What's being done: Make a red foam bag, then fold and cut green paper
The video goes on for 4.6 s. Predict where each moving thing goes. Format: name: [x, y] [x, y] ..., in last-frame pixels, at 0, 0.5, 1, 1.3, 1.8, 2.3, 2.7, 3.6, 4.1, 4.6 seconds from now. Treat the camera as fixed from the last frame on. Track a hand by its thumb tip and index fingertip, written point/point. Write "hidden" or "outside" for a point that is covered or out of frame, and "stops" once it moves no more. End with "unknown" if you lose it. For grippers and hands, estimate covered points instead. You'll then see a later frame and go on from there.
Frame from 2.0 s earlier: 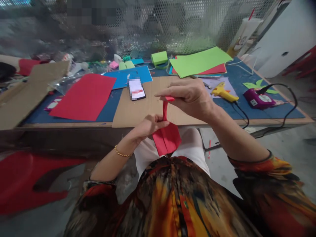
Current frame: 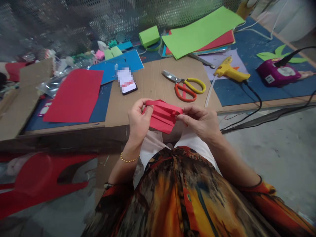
red foam bag with strap handle: [162, 116] [162, 116] [161, 117] [160, 116] [160, 116] [163, 118] [163, 122] [165, 125] [166, 125] [168, 125]
left hand: [151, 105]/[153, 102] [152, 105]/[152, 103] [150, 103]/[149, 103] [148, 104]/[148, 103] [148, 104]/[148, 103] [146, 112]/[145, 112] [161, 127]/[161, 105] [170, 118]/[172, 119] [170, 118]/[171, 110] [173, 119]/[170, 108]
right hand: [173, 116]/[178, 114] [179, 112]/[176, 118] [177, 112]/[176, 116] [175, 111]/[177, 116] [174, 117]/[177, 114] [179, 113]/[180, 108] [179, 115]/[176, 112] [177, 122]/[174, 118] [177, 123]/[175, 121] [175, 124]/[169, 125]

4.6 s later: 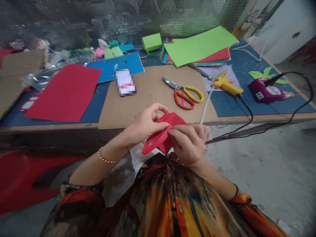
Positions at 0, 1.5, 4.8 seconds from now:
red foam bag with strap handle: [165, 132] [154, 112] [157, 111]
left hand: [171, 125]/[168, 114] [155, 109]/[161, 99] [152, 114]/[162, 110]
right hand: [173, 131]/[167, 132] [223, 81]/[231, 83] [222, 93]/[230, 87]

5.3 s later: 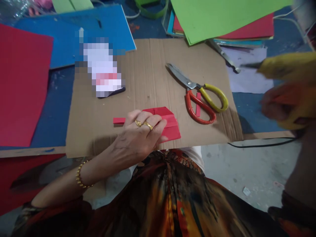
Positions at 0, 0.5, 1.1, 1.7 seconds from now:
left hand: [166, 135]/[165, 121] [176, 142]/[165, 121] [170, 139]/[167, 124] [171, 140]/[169, 126]

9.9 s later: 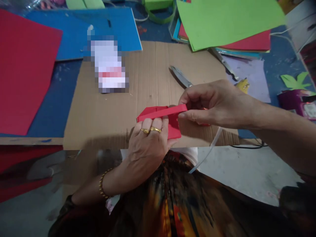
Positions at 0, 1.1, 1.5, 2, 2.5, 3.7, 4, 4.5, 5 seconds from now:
left hand: [172, 133]/[165, 119] [158, 124]/[162, 124] [158, 123]/[162, 123] [161, 125]/[166, 125] [166, 126]/[168, 123] [165, 127]/[173, 122] [165, 127]/[172, 123] [165, 127]/[172, 120] [166, 126]/[173, 119]
right hand: [175, 116]/[188, 117] [176, 112]/[176, 106] [170, 110]/[174, 107] [169, 115]/[175, 113] [171, 123]/[179, 122] [175, 128]/[185, 127] [177, 127]/[184, 127] [179, 118]/[185, 122] [180, 121]/[180, 124]

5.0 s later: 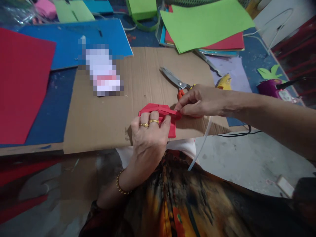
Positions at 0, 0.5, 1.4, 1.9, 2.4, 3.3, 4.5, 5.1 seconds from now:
red foam bag with strap handle: [158, 120] [158, 120] [159, 120] [158, 119] [158, 118] [154, 117] [167, 138] [163, 139]
left hand: [163, 123]/[168, 116] [162, 122]/[167, 113] [169, 128]/[166, 122] [168, 128]/[167, 122] [167, 127]/[166, 119] [146, 118]/[138, 94] [163, 131]/[156, 121] [150, 125]/[152, 113]
right hand: [175, 116]/[176, 120] [178, 114]/[176, 119] [175, 102]/[178, 113] [174, 110]/[179, 119] [186, 104]/[192, 107] [159, 119]/[155, 101] [165, 137]/[170, 131] [159, 140]/[168, 130]

